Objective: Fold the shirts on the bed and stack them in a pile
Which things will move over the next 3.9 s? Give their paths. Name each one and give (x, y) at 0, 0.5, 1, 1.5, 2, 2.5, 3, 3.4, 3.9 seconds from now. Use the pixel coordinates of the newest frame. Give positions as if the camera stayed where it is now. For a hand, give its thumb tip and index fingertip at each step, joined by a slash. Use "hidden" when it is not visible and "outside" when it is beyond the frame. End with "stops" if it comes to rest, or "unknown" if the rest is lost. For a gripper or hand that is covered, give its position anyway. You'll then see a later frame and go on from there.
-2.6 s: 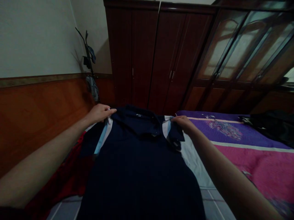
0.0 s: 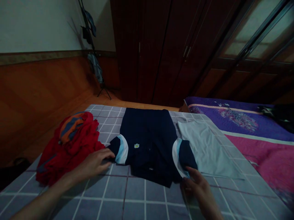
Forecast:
navy polo shirt: (151, 144) (149, 141) (146, 151) stops
left hand: (110, 162)/(115, 160) (113, 155)/(118, 157) (115, 175)/(120, 173) (133, 184)/(141, 168) (146, 181)/(153, 173) (156, 181)/(168, 176) (123, 163)/(128, 157) (97, 168)/(94, 168) (92, 165)/(94, 165)
right hand: (185, 172)/(187, 165) (167, 176)/(162, 177) (183, 175)/(182, 173) (205, 172)/(207, 177) (178, 172)/(174, 166) (181, 190)/(176, 179) (166, 171)/(168, 154) (146, 177)/(144, 157) (120, 210)/(117, 184)

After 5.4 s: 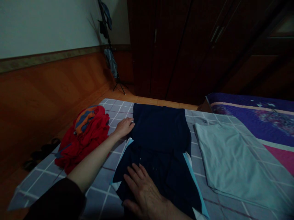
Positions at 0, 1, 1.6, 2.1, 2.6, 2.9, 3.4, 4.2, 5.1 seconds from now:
navy polo shirt: (160, 156) (157, 150) (160, 147) (158, 152) (155, 153) (155, 153) (154, 153) (152, 155) (154, 156)
left hand: (134, 124)/(134, 121) (157, 111)/(156, 107) (187, 122)/(187, 116) (135, 141)/(137, 138) (121, 139)/(125, 136) (122, 142)/(123, 140) (121, 152)/(126, 142) (129, 157)/(134, 148) (106, 192)/(124, 177)
right hand: (127, 206)/(124, 177) (127, 189)/(124, 181) (130, 183)/(129, 172) (126, 208)/(125, 177) (126, 204)/(125, 176) (124, 211)/(122, 183) (125, 206)/(122, 184) (192, 197)/(184, 190) outside/(187, 202)

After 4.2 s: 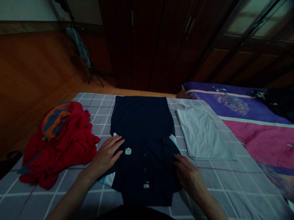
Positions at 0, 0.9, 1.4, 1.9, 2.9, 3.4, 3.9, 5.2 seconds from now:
navy polo shirt: (143, 144) (145, 144) (144, 144) (144, 143) (145, 158) (143, 127) (144, 126) (143, 142)
left hand: (121, 151)/(124, 141) (101, 189)/(118, 171) (105, 179)/(116, 176) (100, 181)/(120, 171) (100, 188)/(110, 193) (122, 107)/(122, 109) (119, 130)/(114, 124) (118, 137)/(116, 129)
right hand: (179, 168)/(173, 165) (189, 184)/(176, 173) (187, 175)/(177, 170) (186, 176)/(173, 166) (195, 192)/(194, 196) (167, 109)/(167, 111) (171, 124)/(173, 120) (173, 133)/(172, 126)

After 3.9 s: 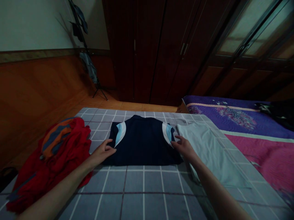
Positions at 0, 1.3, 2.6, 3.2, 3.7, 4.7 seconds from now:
navy polo shirt: (143, 142) (142, 161) (141, 162) (140, 161) (141, 162) (134, 161)
left hand: (117, 148)/(113, 141) (116, 156)/(115, 146) (116, 153)/(116, 143) (115, 153)/(118, 144) (109, 154)/(108, 141) (96, 154)/(100, 147)
right hand: (171, 141)/(173, 136) (174, 151)/(173, 143) (165, 153)/(165, 141) (162, 155)/(164, 143) (176, 154)/(179, 146) (169, 157)/(170, 154)

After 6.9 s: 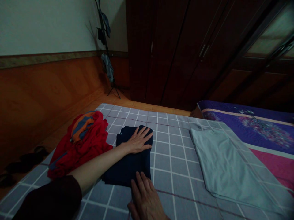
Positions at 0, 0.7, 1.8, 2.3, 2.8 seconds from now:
navy polo shirt: (131, 157) (133, 156) (131, 159) (132, 157) (147, 165)
left hand: (151, 147)/(153, 135) (144, 159)/(150, 146) unknown
right hand: (129, 206)/(130, 181) (133, 202)/(131, 183) (145, 171)/(150, 161) (144, 168)/(143, 169) (172, 181)/(163, 170)

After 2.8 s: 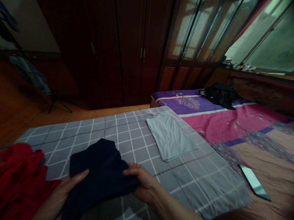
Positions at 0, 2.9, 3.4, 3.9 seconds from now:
navy polo shirt: (99, 174) (171, 137) (168, 137) (169, 138)
right hand: (124, 173)/(118, 168) (154, 122)/(157, 121) (163, 124)/(166, 118) (160, 126)/(164, 119)

